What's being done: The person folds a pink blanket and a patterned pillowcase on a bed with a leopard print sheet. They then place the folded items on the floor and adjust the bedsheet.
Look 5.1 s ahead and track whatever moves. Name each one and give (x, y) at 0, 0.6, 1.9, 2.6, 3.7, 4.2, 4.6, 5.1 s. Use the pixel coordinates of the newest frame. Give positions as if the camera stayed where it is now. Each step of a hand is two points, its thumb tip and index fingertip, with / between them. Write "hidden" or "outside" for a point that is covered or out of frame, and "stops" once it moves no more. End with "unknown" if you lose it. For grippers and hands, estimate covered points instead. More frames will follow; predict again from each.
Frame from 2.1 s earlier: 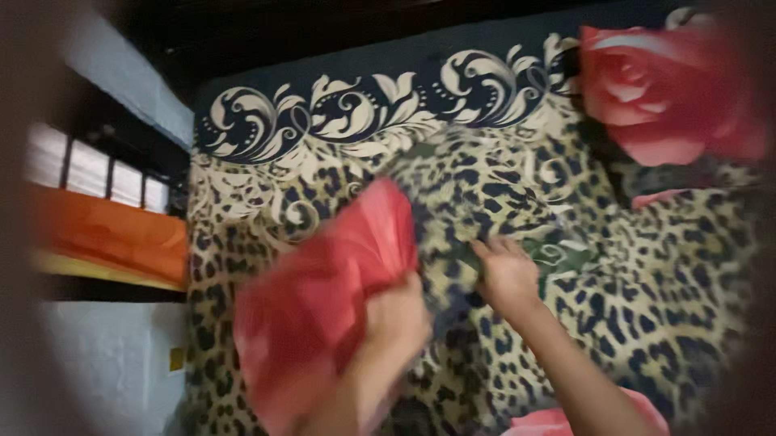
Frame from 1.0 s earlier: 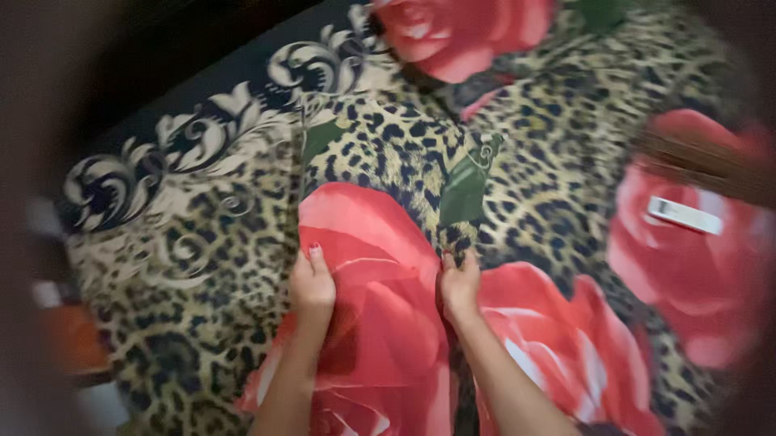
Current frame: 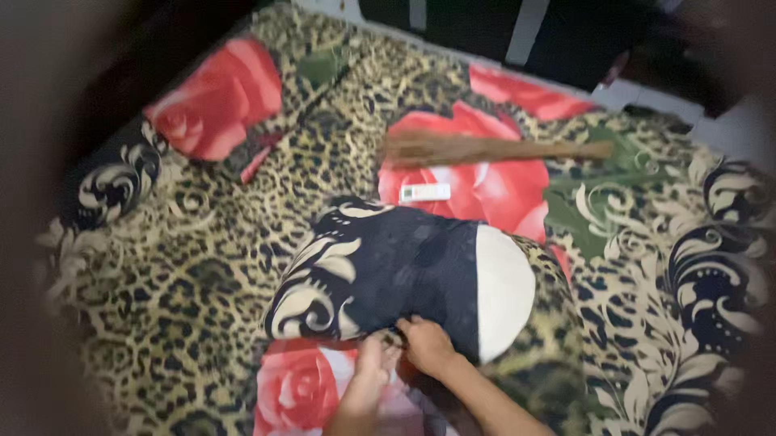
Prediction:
rose and leopard print pillowcase: (412, 281) (400, 294) (371, 282) (338, 285) (338, 296) (334, 288) (330, 273) (392, 300)
white pillow: (501, 288) (500, 305) (434, 261) (432, 263) (424, 329) (426, 343) (426, 353) (507, 353)
left hand: (383, 324)/(390, 325) (482, 372)/(488, 333) (454, 295)/(453, 289) (453, 311)/(439, 264) (479, 347)/(456, 296) (416, 357)/(405, 349) (377, 432)/(374, 399) (370, 267)/(357, 254)
right hand: (407, 345)/(401, 328) (494, 338)/(523, 312) (488, 325)/(516, 256) (476, 313)/(485, 256) (489, 286)/(494, 282) (522, 258)/(531, 234) (451, 253)/(440, 243) (506, 275)/(512, 278)

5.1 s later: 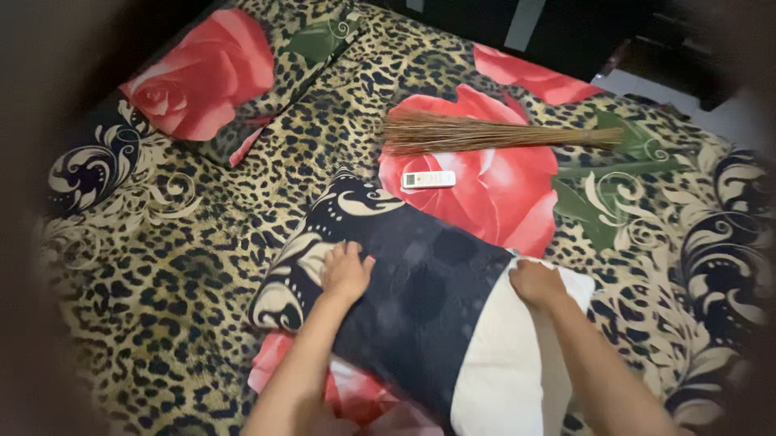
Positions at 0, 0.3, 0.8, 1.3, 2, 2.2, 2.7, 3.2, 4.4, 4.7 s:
rose and leopard print pillowcase: (394, 297) (388, 290) (359, 261) (351, 271) (314, 289) (342, 286) (347, 260) (318, 234) (328, 311) (333, 311)
white pillow: (515, 351) (522, 347) (499, 244) (514, 274) (482, 298) (476, 286) (474, 248) (454, 239) (466, 273) (472, 282)
left hand: (372, 262)/(357, 247) (357, 228)/(343, 212) (383, 192)/(386, 189) (408, 237)/(399, 232) (315, 244)/(306, 247) (322, 221)/(314, 213) (431, 314)/(433, 333) (319, 317)/(326, 316) (216, 308)/(222, 322) (280, 229)/(270, 238)
right hand: (514, 270)/(520, 272) (503, 271)/(503, 270) (442, 208)/(453, 208) (456, 242)/(482, 250) (502, 291)/(530, 298) (495, 208)/(501, 207) (469, 333)/(461, 279) (508, 280)/(489, 261) (400, 339)/(389, 322) (395, 260)/(396, 221)

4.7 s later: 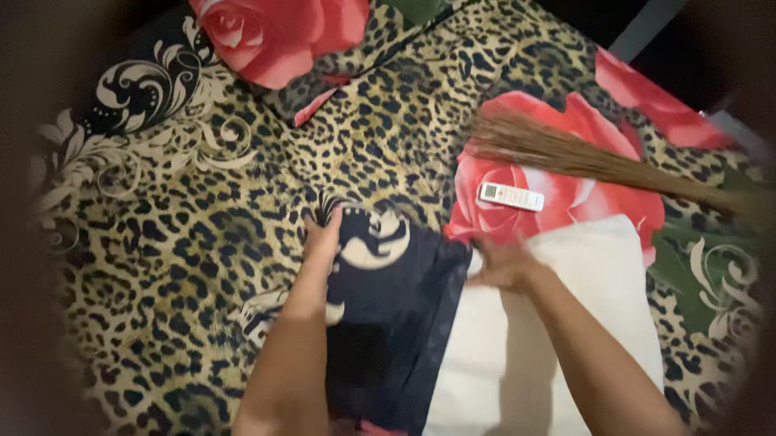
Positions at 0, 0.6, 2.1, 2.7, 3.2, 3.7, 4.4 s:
rose and leopard print pillowcase: (376, 315) (407, 188) (370, 280) (342, 319) (323, 299) (255, 339) (284, 326)
white pillow: (546, 333) (645, 211) (550, 271) (515, 267) (504, 270) (504, 270) (486, 280)
left hand: (340, 212)/(324, 217) (249, 172)/(259, 159) (308, 217)/(337, 175) (213, 286)/(215, 276) (347, 340)/(331, 298) (196, 338)/(197, 305) (371, 266)/(358, 255)
right hand: (465, 286)/(473, 238) (491, 275)/(520, 244) (434, 218)/(447, 216) (474, 198)/(483, 200) (375, 321)/(386, 284) (305, 327)/(309, 301) (634, 293)/(678, 313)

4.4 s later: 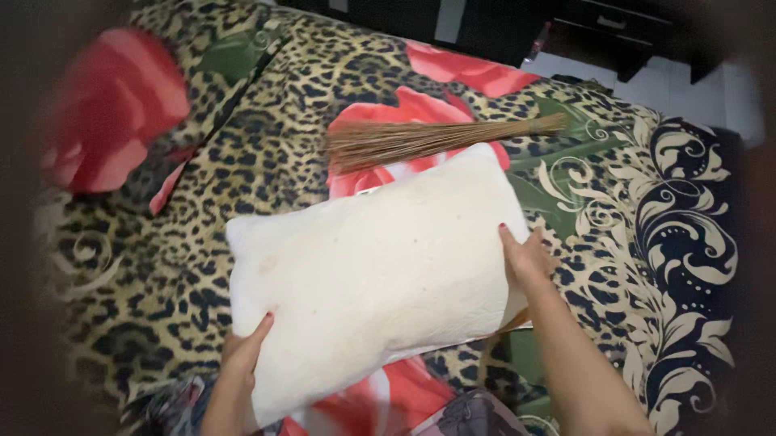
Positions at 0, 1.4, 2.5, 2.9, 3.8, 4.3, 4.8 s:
white pillow: (382, 279) (700, 334) (557, 279) stops
rose and leopard print pillowcase: (152, 103) (152, 103) (152, 103) (152, 103) (156, 143) (174, 148) (216, 223)
left hand: (272, 318)/(260, 313) (623, 317)/(615, 275) (320, 349)/(282, 320) (186, 311)/(147, 302) (207, 282)/(160, 289) (184, 274)/(149, 281) (214, 319)/(227, 316)
right hand: (501, 231)/(541, 231) (731, 362)/outside (422, 309)/(427, 295) (217, 288)/(224, 271) (174, 204)/(173, 206) (259, 219)/(255, 225) (337, 321)/(340, 326)

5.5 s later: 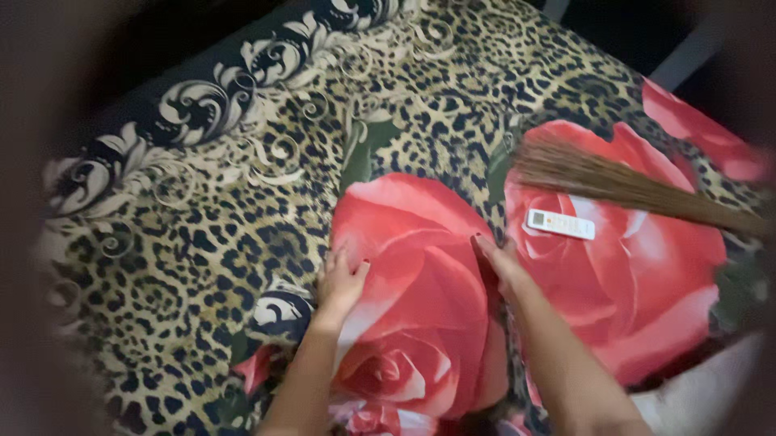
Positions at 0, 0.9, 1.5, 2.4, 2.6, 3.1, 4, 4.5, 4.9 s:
rose and leopard print pillowcase: (418, 272) (417, 282) (409, 306) (391, 279) (391, 279) (376, 290) (337, 296) (369, 308) (390, 302)
yellow cherry print pillow: hidden (523, 257) (529, 294) (540, 337) (534, 348) (526, 355) (475, 362) (554, 355) (543, 336)
left hand: (369, 264)/(349, 247) (446, 356)/(431, 331) (486, 342)/(489, 316) (501, 314)/(507, 297) (486, 343)/(493, 319) (448, 383)/(467, 366) (462, 421)/(454, 405) (554, 373)/(547, 357) (482, 294)/(482, 269)
right hand: (479, 239)/(494, 237) (448, 357)/(428, 322) (549, 348)/(574, 321) (561, 353)/(574, 328) (566, 340)/(561, 305) (590, 278)/(606, 238) (517, 239)/(505, 233) (543, 228)/(541, 213) (493, 245)/(515, 222)

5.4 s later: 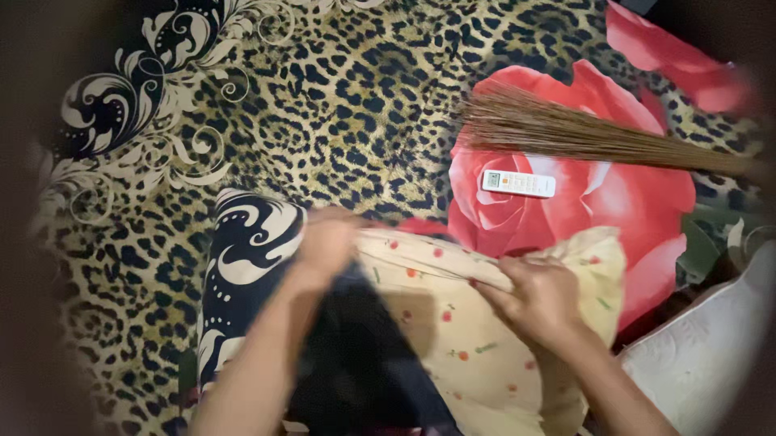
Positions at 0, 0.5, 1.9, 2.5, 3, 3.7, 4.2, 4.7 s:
rose and leopard print pillowcase: (309, 321) (293, 330) (248, 358) (306, 278) (362, 248) (346, 272) (345, 291) (259, 342)
yellow cherry print pillow: (491, 327) (482, 310) (494, 340) (516, 284) (533, 305) (517, 346) (517, 346) (475, 305)
left hand: (363, 232)/(369, 228) (418, 387)/(419, 367) (253, 318)/(264, 311) (330, 308)/(287, 281) (335, 300)/(324, 283) (287, 234)/(281, 224) (298, 153)/(305, 149) (147, 296)/(111, 290)
right hand: (478, 288)/(499, 279) (451, 365)/(444, 331) (505, 285)/(494, 269) (438, 396)/(448, 366) (465, 336)/(455, 314) (436, 239)/(449, 220) (430, 294)/(444, 274) (452, 226)/(468, 213)

